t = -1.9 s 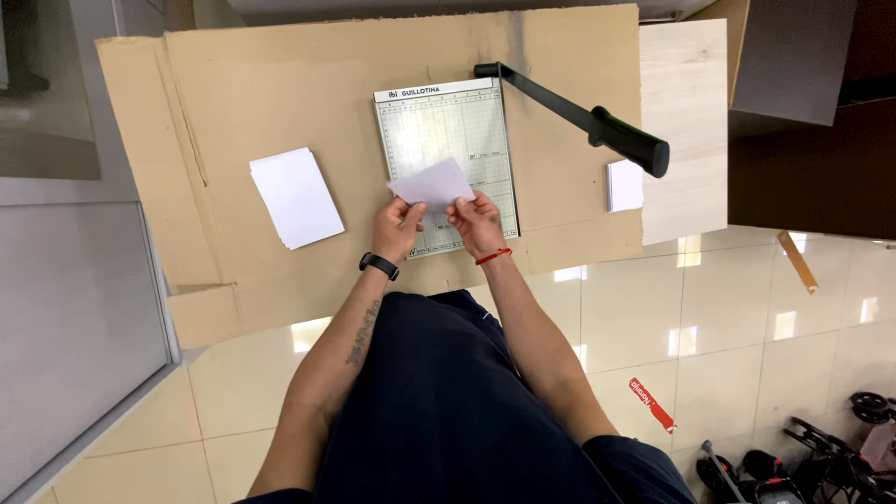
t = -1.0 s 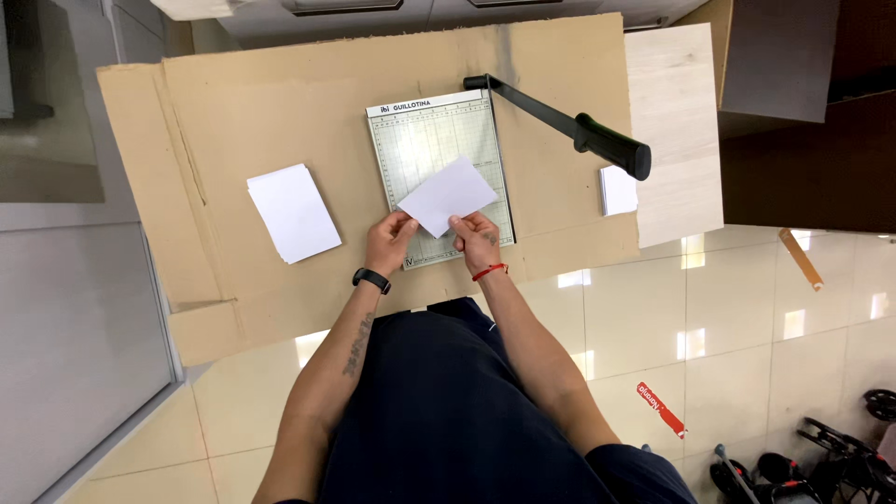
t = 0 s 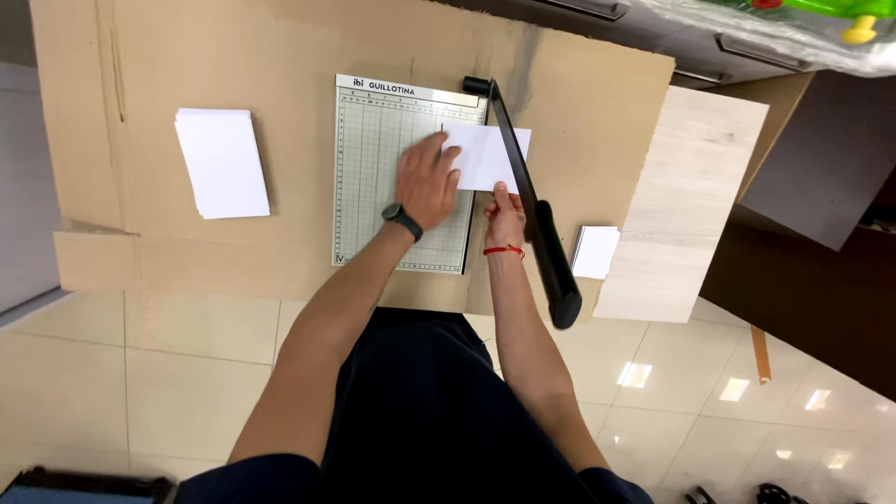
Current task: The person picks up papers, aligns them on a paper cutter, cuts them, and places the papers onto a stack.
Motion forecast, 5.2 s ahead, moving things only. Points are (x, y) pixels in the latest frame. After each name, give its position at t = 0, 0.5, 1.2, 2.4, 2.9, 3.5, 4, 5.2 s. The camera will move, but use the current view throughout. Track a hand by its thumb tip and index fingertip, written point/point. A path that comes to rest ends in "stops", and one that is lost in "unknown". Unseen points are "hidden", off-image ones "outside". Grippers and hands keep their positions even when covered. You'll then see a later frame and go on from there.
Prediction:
paper cutter blade arm with black handle: (540, 231) (540, 231) (540, 231) (479, 251) (575, 214) (544, 229) (502, 273) (556, 227)
left hand: (457, 165)/(455, 147) (472, 171)/(478, 147) (473, 172)/(482, 146) (484, 170)/(488, 145) (482, 169)/(486, 144) (476, 174)/(476, 146) (477, 170)/(481, 140) (485, 168)/(490, 143)
right hand: (499, 181)/(501, 192) (500, 187)/(501, 198) (530, 205)/(523, 208) (456, 315)/(461, 315) (568, 332)/(527, 258) (627, 288)/(578, 234) (478, 334)/(512, 293) (537, 289)/(518, 254)

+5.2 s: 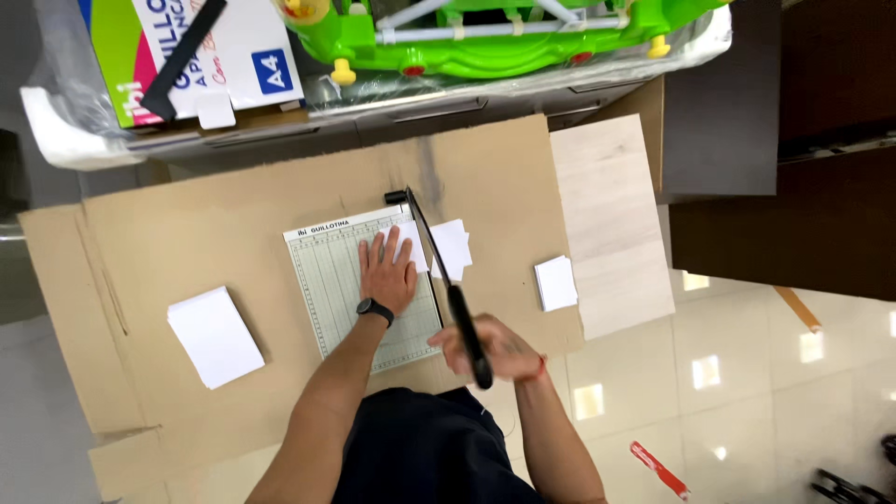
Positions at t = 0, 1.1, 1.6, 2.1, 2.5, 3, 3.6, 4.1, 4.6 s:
white paper sheets: (410, 244) (442, 247) stops
white paper sheets: (216, 336) (216, 336) (216, 336) (216, 336) (197, 328) (193, 329) stops
left hand: (414, 259)/(410, 237) (390, 351)/(387, 332) (267, 411)/(257, 400) (232, 415)/(223, 408) (224, 395)/(209, 385) (211, 377)/(212, 369) (209, 377)/(208, 370) (210, 377)/(209, 370) (214, 373)/(218, 369)
right hand: (454, 358)/(436, 332) (431, 310)/(437, 310) (241, 382)/(246, 373) (241, 363)/(222, 352) (235, 366)/(215, 347) (231, 367)/(214, 347) (229, 362)/(218, 347) (220, 372)/(215, 354) (225, 376)/(213, 355)

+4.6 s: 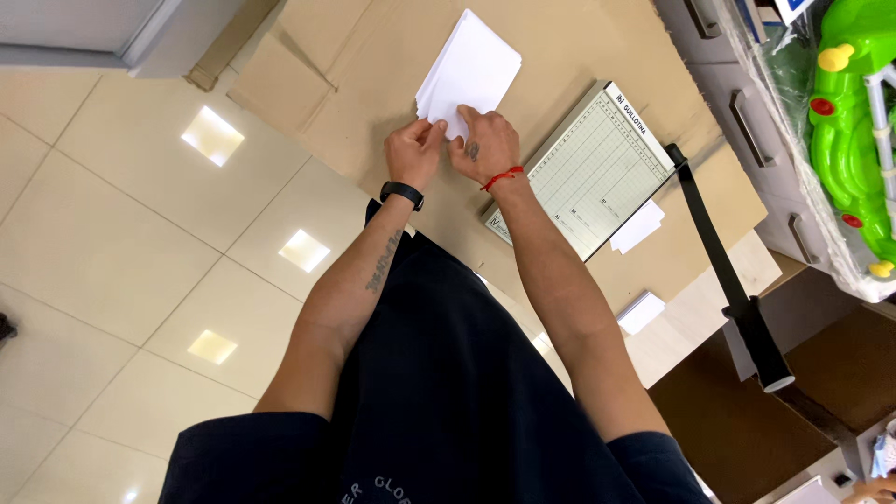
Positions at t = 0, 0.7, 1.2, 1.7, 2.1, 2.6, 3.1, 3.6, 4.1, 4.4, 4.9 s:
white paper sheets: (469, 74) (546, 220) (561, 225) (556, 226) (557, 233) (545, 266) (632, 218) (639, 211) stops
left hand: (444, 124)/(442, 122) (537, 198)/(532, 199) (551, 212)/(553, 212) (540, 202)/(534, 207) (543, 215)/(537, 220) (565, 248)/(555, 248) (621, 253)/(636, 252) (637, 222)/(654, 209) stops
right hand: (458, 140)/(460, 110) (582, 223)/(589, 211) (584, 250)/(589, 242) (590, 254)/(589, 251) (590, 259)/(587, 256) (588, 273)/(595, 261) (625, 249)/(623, 254) (650, 243)/(649, 247) stops

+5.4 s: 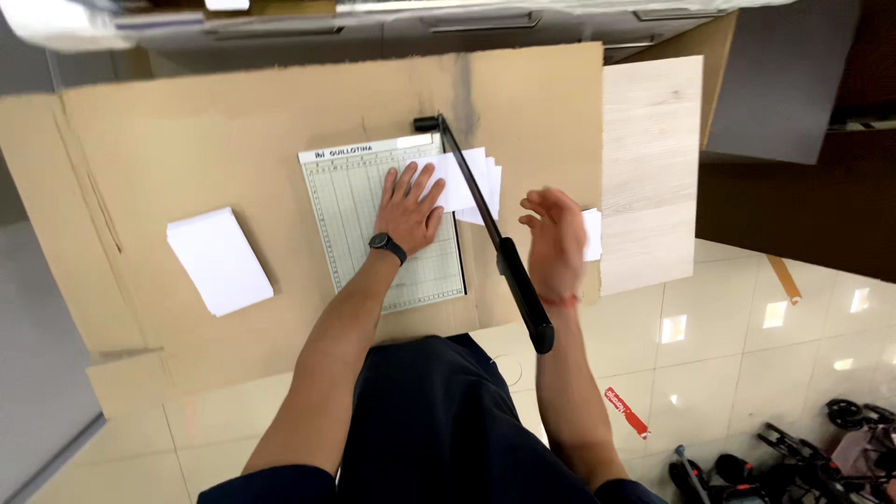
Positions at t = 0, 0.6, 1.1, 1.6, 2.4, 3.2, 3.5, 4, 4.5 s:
paper cutter blade arm with black handle: (508, 256) (480, 280) (466, 266) (523, 229) (492, 232) stops
left hand: (444, 204)/(446, 178) (441, 198)/(443, 173) (445, 202)/(445, 178) (448, 200)/(449, 175) (434, 239)/(442, 223) (267, 343)/(273, 348) (239, 344)/(246, 347) (224, 340)/(230, 341) (224, 340)/(228, 341)
right hand: (548, 207)/(542, 193) (483, 334)/(494, 317) (464, 334)/(470, 337) (501, 327)/(493, 278) (476, 207)/(487, 209) (247, 308)/(242, 297) (247, 298)/(230, 282) (226, 303)/(215, 281) (236, 302)/(211, 278)

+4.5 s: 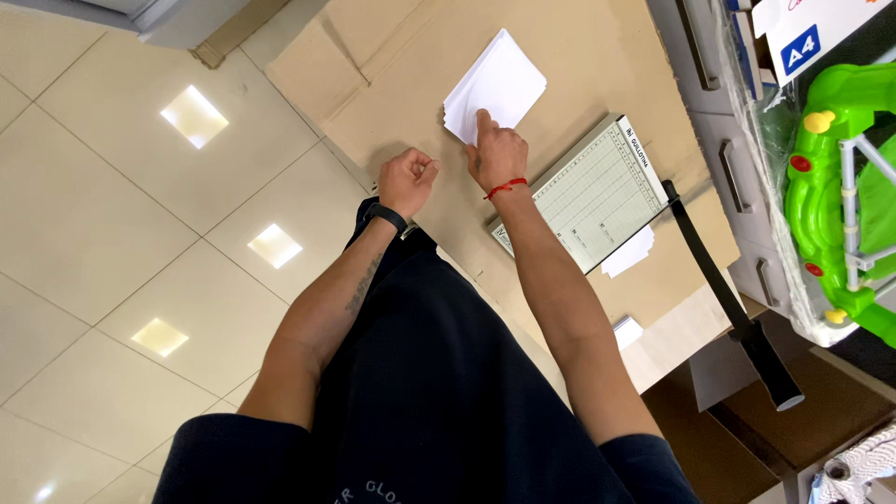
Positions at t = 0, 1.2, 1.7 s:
left hand: (435, 162)/(432, 166) (432, 138)/(433, 132) (464, 135)/(451, 122)

